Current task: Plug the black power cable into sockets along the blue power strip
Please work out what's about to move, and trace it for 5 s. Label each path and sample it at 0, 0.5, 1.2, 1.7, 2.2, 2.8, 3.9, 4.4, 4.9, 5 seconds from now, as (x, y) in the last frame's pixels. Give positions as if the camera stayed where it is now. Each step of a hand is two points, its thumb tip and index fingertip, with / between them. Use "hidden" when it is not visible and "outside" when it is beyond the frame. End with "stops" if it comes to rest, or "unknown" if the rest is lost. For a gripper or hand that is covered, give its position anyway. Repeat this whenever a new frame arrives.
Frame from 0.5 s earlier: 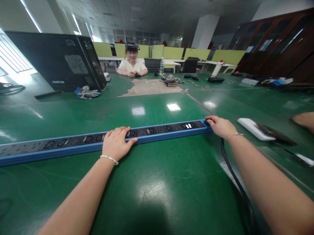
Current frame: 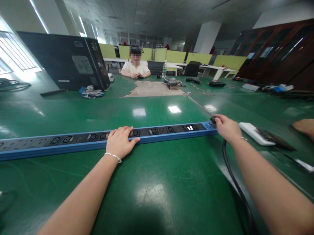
black power cable with plug: (231, 174) (226, 172) (222, 173) (218, 171) (202, 173) (200, 175) (168, 177) (167, 176) (161, 176) (160, 174)
left hand: (138, 137)/(133, 128) (138, 137)/(133, 128) (138, 137)/(133, 128) (138, 137)/(133, 128) (139, 137)/(133, 127) (138, 137)/(133, 128) (139, 138)/(133, 127) (138, 137)/(133, 128) (141, 131)/(137, 127) (148, 129)/(142, 127)
right hand: (215, 118)/(212, 117) (204, 121)/(201, 120) (202, 124)/(200, 122) (203, 123)/(202, 121) (183, 121)/(180, 121) (178, 126)/(178, 125) (144, 125)/(145, 126) (144, 126)/(144, 127) (148, 125)/(147, 128) (153, 126)/(152, 127)

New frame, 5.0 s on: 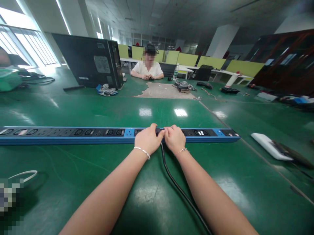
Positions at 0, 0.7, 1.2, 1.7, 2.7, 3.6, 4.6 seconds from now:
black power cable with plug: (170, 176) (167, 174) (127, 181) (126, 182) (130, 181) (86, 191) (104, 186)
left hand: (161, 131)/(155, 128) (161, 128)/(158, 127) (130, 124)/(127, 124) (129, 127)/(126, 127) (123, 119)/(118, 118) (100, 129)/(96, 129) (122, 124)/(119, 125)

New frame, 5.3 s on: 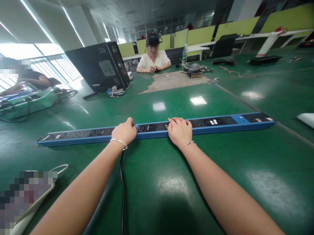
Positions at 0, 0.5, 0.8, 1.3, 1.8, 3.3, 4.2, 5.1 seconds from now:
black power cable with plug: (122, 181) (125, 178) (127, 178) (178, 175) (171, 176) (217, 171) (221, 175) (274, 185)
left hand: (135, 126)/(133, 126) (126, 129)/(130, 123) (129, 134)/(132, 126) (134, 134)/(132, 124) (134, 134)/(132, 124) (138, 133)/(135, 125) stops
right hand: (170, 124)/(169, 120) (126, 130)/(131, 126) (126, 125)/(129, 122) (165, 121)/(165, 120) (157, 124)/(159, 122) (199, 111)/(198, 108) (198, 122)/(200, 120) (238, 116)/(239, 115)

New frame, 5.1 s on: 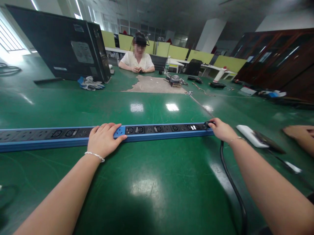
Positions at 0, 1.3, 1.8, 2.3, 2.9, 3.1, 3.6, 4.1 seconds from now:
black power cable with plug: (229, 174) (225, 171) (234, 173) (231, 173) (230, 174) (237, 174) (226, 176) (226, 176)
right hand: (210, 124)/(209, 122) (207, 124)/(207, 124) (221, 117)/(220, 116) (213, 124)/(213, 124) (212, 124)/(213, 124) (223, 115)/(222, 115) (208, 123)/(208, 123) (206, 125)/(206, 124)

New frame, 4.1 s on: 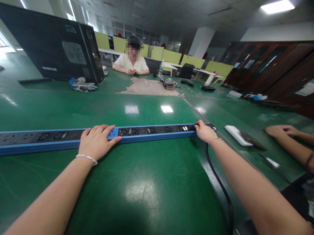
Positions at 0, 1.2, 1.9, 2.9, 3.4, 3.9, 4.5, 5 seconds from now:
black power cable with plug: (215, 173) (196, 173) (193, 171) (195, 171) (174, 170) (170, 173) (159, 177) (164, 174)
right hand: (196, 125)/(197, 125) (178, 124)/(178, 123) (178, 125)/(178, 125) (176, 114)/(174, 115) (159, 117)/(158, 118) (151, 122)/(150, 122) (143, 124)/(145, 125) (145, 126)/(147, 125)

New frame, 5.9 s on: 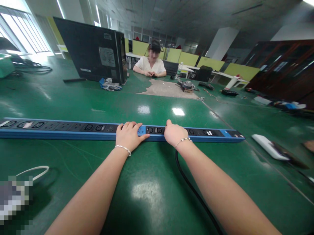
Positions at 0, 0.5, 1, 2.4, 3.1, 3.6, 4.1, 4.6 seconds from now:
black power cable with plug: (185, 178) (180, 176) (175, 172) (139, 179) (141, 184) (150, 183) (107, 188) (109, 187)
left hand: (149, 134)/(142, 125) (149, 134)/(142, 125) (176, 130)/(172, 128) (141, 124)/(135, 123) (145, 127)/(138, 125) (144, 116)/(135, 116) (108, 122)/(101, 123) (113, 125)/(105, 124)
right hand: (168, 127)/(168, 126) (169, 126)/(167, 129) (182, 132)/(179, 126) stops

